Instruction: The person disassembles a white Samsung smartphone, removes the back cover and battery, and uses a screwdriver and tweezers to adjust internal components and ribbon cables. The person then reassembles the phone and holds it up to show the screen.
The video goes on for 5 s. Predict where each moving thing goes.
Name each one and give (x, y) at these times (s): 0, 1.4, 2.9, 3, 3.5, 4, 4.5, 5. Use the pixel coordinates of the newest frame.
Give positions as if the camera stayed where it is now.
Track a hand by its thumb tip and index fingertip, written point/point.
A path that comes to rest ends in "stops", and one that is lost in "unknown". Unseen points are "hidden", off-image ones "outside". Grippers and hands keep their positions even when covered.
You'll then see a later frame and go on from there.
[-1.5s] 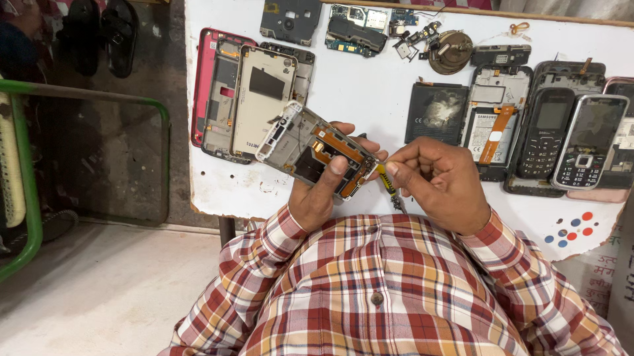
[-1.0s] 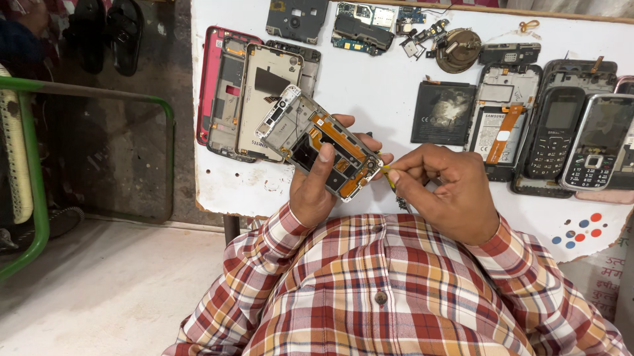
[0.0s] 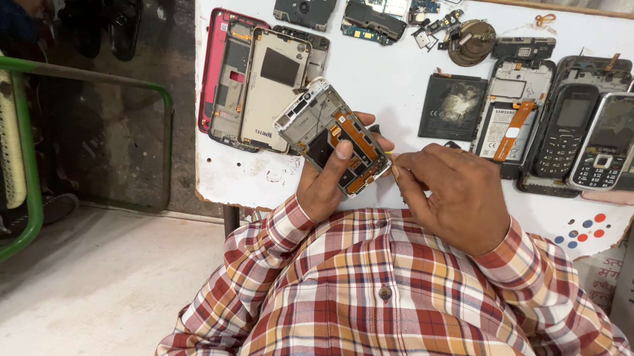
white smartphone frame with orange ribbon cables: (333, 137) (320, 139) (314, 143) (314, 142) (309, 137) (305, 139) (311, 137) (311, 139)
left hand: (346, 142)/(368, 119) (305, 155)/(353, 111) (295, 146)/(347, 118) (294, 142)/(347, 117) (287, 135)/(339, 111) (280, 131)/(331, 110) (294, 138)/(343, 113) (293, 139)/(343, 112)
right hand: (397, 169)/(400, 166) (375, 200)/(379, 201) (362, 213)/(349, 200) (365, 215)/(349, 201) (359, 202)/(346, 193) (357, 207)/(345, 192) (365, 212)/(350, 197) (358, 206)/(351, 204)

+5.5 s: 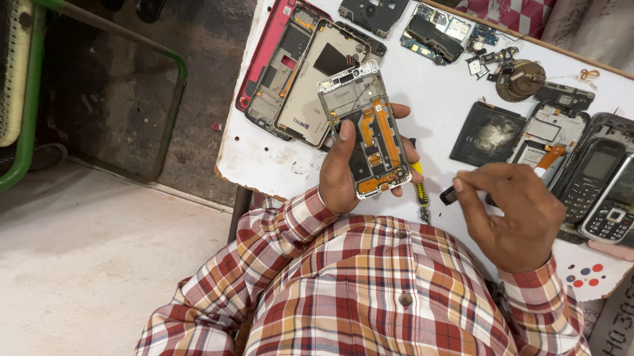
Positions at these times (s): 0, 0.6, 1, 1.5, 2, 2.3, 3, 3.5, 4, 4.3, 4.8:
white smartphone frame with orange ribbon cables: (365, 131) (364, 130) (366, 130) (365, 125) (359, 123) (359, 123) (376, 130) (374, 129) (381, 135) (380, 134) (363, 124)
small flat metal blade: hidden (418, 177) (416, 176) (414, 170) (412, 163) (412, 159) (424, 146) (433, 136) stops
left hand: (337, 121)/(403, 109) (339, 119)/(400, 108) (340, 113)/(398, 99) (349, 112)/(390, 95) (343, 111)/(380, 93) (344, 109)/(383, 94) (372, 133)/(408, 102) (368, 127)/(406, 107) (377, 130)/(414, 119) (374, 132)/(414, 116) (335, 129)/(396, 103)
right hand: (460, 180)/(467, 175) (426, 187)/(431, 182) (417, 191)/(414, 182) (415, 178)/(410, 172) (412, 170)/(410, 162) (409, 166)/(410, 159) (441, 150)/(440, 144) (407, 186)/(416, 170) (408, 188)/(415, 171) (408, 189)/(416, 175) (438, 144)/(439, 138)

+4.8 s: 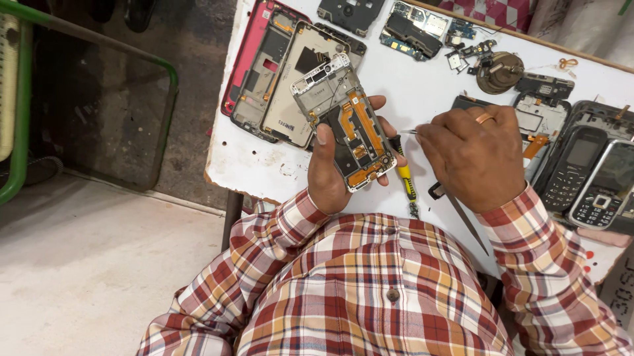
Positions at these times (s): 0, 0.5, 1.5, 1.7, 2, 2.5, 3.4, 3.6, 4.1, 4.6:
white smartphone frame with orange ribbon cables: (344, 123) (342, 122) (345, 123) (346, 123) (347, 124) (342, 121) (329, 119) (332, 117) (332, 120) (248, 135)
small flat metal blade: (409, 132) (407, 142) (403, 160) (403, 162) (401, 162) hidden hidden (415, 150) stops
left hand: (314, 129)/(377, 100) (307, 116)/(375, 102) (346, 124)/(375, 100) (345, 122)/(376, 102) (350, 124)/(377, 102) (348, 118)/(373, 102) (307, 111)/(357, 94) (313, 110)/(360, 95) (311, 118)/(357, 98) (194, 166)/(276, 124)
right hand: (422, 139)/(422, 132) (437, 151)/(442, 148) (416, 167)/(416, 154) (415, 169)/(416, 156) (415, 166)/(417, 156) (406, 168)/(412, 174) (441, 142)/(440, 142) (450, 142)/(446, 135) (447, 167)/(453, 164) (575, 223)/(581, 219)

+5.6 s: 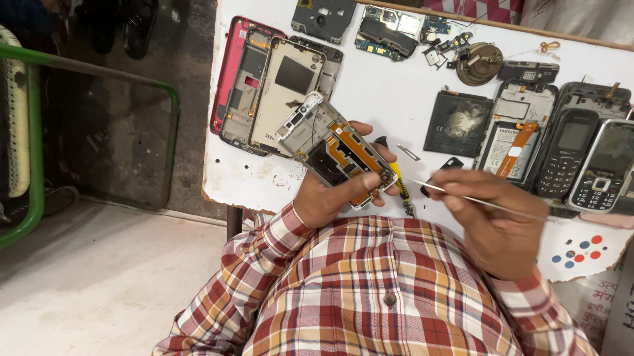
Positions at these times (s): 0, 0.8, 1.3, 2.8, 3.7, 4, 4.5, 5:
white smartphone frame with orange ribbon cables: (336, 150) (334, 155) (334, 153) (336, 148) (330, 144) (331, 144) (329, 138) (327, 140)
long metal tweezers: (479, 202) (469, 210) (462, 192) (450, 163) (448, 183) (439, 189) (393, 189) (380, 183)
left hand: (371, 175)/(366, 129) (380, 191)/(375, 156) (379, 190)/(373, 154) (381, 185)/(373, 141) (365, 164)/(364, 132) (361, 163)/(364, 131) (350, 151)/(356, 123) (361, 164)/(355, 123)
right hand: (455, 199)/(453, 190) (425, 197)/(424, 186) (426, 194)/(420, 185) (428, 170)/(421, 163) (418, 183)/(416, 176) (412, 188)/(412, 180) (389, 194)/(387, 194) (378, 194)/(376, 187)

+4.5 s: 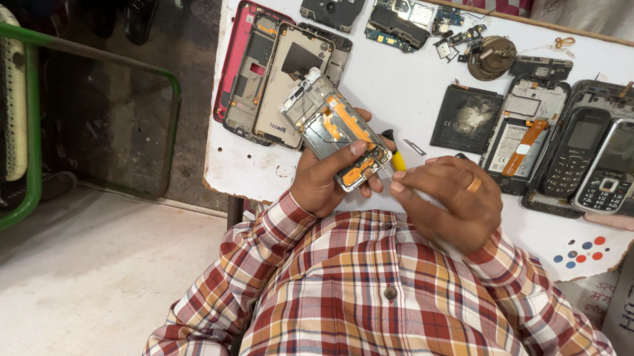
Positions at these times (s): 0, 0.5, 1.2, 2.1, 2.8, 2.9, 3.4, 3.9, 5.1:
white smartphone frame with orange ribbon cables: (336, 130) (334, 132) (331, 134) (329, 141) (340, 148) (341, 149) (343, 147) (330, 140) (337, 137)
long metal tweezers: (401, 184) (388, 177) (378, 176) (448, 201) stops
left hand: (358, 143)/(364, 115) (368, 158)/(363, 115) (352, 141)/(363, 119) (344, 162)/(371, 119) (370, 185)/(387, 136) (371, 185)/(388, 136) (375, 172)/(381, 135) (326, 141)/(371, 123) (318, 135)/(377, 128)
right hand: (396, 188)/(395, 189) (385, 188)/(384, 181) (394, 197)/(393, 194) (406, 197)/(413, 172) (386, 186)/(389, 172) (382, 187)/(391, 177) (380, 187)/(390, 173) (425, 178)/(424, 167) (443, 163)/(425, 151)

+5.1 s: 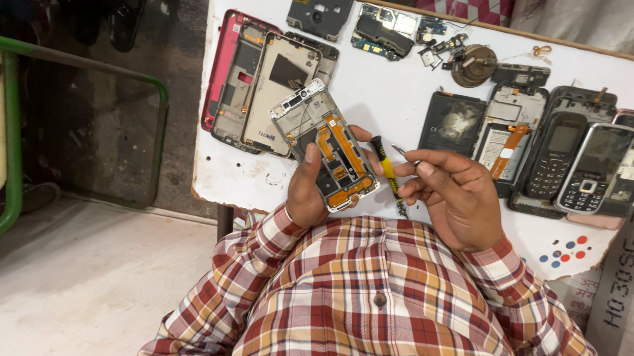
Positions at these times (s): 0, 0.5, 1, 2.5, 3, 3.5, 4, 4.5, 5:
white smartphone frame with orange ribbon cables: (325, 145) (321, 147) (318, 148) (333, 147) (353, 162) (356, 160) (366, 172) (347, 155) (346, 151)
thin antenna wire: (300, 121) (298, 121) (296, 122) (316, 117) (363, 118) (407, 120) hidden hidden hidden
left hand: (305, 144)/(364, 135) (302, 146)/(361, 137) (300, 148)/(358, 139) (289, 179)/(374, 138) (328, 222)/(382, 148) (327, 210)/(384, 150) (328, 205)/(389, 158) (335, 159)/(388, 146) (342, 149)/(373, 131)
right hand: (430, 168)/(412, 157) (452, 151)/(452, 144) (468, 77)/(473, 77) (376, 204)/(380, 197) (371, 197)/(375, 187) (420, 155)/(425, 139) (404, 103)/(416, 79) (501, 63)/(514, 40) (375, 203)/(387, 158)

